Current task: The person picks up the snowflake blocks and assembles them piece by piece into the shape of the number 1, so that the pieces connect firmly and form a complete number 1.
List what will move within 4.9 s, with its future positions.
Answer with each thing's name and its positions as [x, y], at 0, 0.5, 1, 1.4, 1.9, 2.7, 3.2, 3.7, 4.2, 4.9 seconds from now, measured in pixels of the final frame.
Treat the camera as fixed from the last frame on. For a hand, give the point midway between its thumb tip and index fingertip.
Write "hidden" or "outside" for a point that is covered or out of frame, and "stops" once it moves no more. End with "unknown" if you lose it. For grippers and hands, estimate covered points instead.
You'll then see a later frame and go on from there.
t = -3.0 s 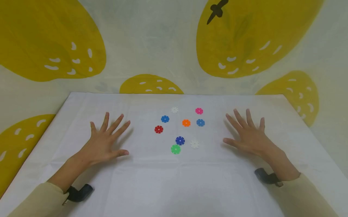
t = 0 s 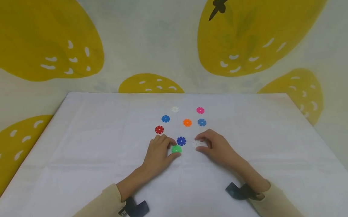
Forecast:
white snowflake block: [196, 144] [197, 143] [198, 142] [191, 139] [187, 139] [185, 144] [184, 147] [184, 149] stops
left hand: [181, 150] [182, 150] [181, 146] [181, 144] [180, 142] [181, 147] [182, 150] [182, 152] stops
right hand: [200, 144] [201, 143] [201, 141] [195, 138] [191, 138] [190, 145] [189, 148] [189, 151] stops

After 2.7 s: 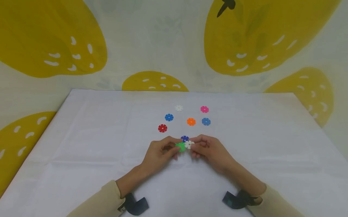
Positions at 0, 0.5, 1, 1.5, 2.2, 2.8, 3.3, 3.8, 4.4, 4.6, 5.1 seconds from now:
green snowflake block: [181, 147] [182, 149] [182, 152] [182, 153] [183, 153] [179, 146] [171, 144] [164, 144] [164, 143] stops
white snowflake block: [189, 145] [188, 147] [188, 149] [188, 151] [188, 151] [187, 145] [178, 143] [173, 143] stops
left hand: [185, 148] [186, 151] [186, 153] [186, 155] [186, 155] [183, 147] [181, 145] [176, 145] [175, 144] stops
right hand: [193, 146] [193, 149] [193, 152] [193, 153] [193, 153] [192, 145] [185, 143] [179, 142] [181, 140] [188, 134] [192, 135]

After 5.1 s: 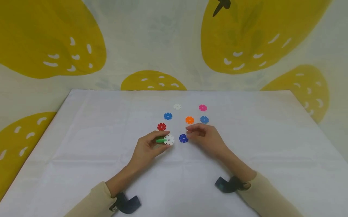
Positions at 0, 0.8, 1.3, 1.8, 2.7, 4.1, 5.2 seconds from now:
white snowflake block: [169, 140] [171, 143] [171, 144] [170, 143] [170, 142] [169, 147] [170, 147]
dark blue snowflake block: [183, 138] [183, 138] [185, 139] [183, 139] [181, 138] [177, 145] [177, 146]
left hand: [172, 141] [174, 145] [175, 146] [175, 145] [173, 144] [173, 148] [174, 149]
right hand: [190, 134] [186, 138] [185, 139] [186, 139] [184, 138] [180, 145] [180, 147]

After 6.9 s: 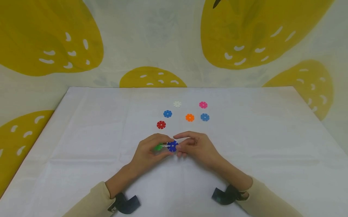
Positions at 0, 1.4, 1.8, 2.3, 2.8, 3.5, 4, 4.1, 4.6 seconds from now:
right hand: [180, 143] [202, 120] [211, 112] [210, 115] [210, 117] [210, 117] [211, 113] [211, 112] [206, 113]

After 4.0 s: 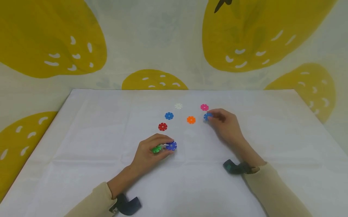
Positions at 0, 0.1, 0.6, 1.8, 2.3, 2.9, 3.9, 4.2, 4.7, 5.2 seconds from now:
light blue snowflake block: [208, 116] [207, 116] [202, 117] [182, 134] [179, 139] [177, 140] [175, 142] [175, 143] [173, 141] [175, 139]
right hand: [212, 115] [212, 115] [207, 116] [186, 134] [183, 138] [181, 140] [180, 144] [180, 145] [180, 142] [182, 138]

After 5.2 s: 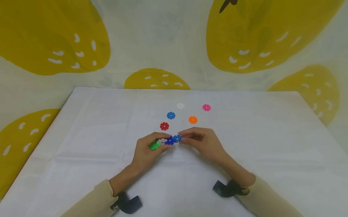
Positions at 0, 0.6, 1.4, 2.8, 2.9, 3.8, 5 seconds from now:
white snowflake block: [162, 142] hidden hidden [160, 149] stops
orange snowflake block: [193, 120] [193, 120] [193, 120] [193, 120] [193, 119] [194, 118] [188, 126]
right hand: [184, 138] [183, 138] [180, 141] [197, 119] [197, 118] [197, 119] [192, 126]

